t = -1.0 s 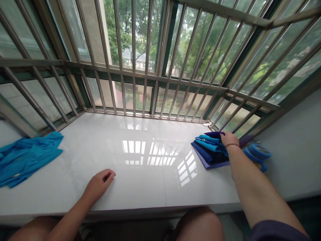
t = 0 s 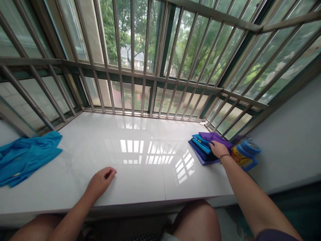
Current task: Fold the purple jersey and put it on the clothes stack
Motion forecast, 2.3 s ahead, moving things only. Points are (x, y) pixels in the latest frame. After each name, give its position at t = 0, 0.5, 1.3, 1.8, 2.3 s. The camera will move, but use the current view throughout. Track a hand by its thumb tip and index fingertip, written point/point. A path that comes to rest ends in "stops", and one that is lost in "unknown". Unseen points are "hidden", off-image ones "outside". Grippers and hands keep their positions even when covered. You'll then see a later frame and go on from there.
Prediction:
right hand: (210, 143)/(210, 144) (207, 134)/(208, 135) (209, 137)/(210, 136) (202, 153)/(204, 144) (201, 150)/(203, 149)

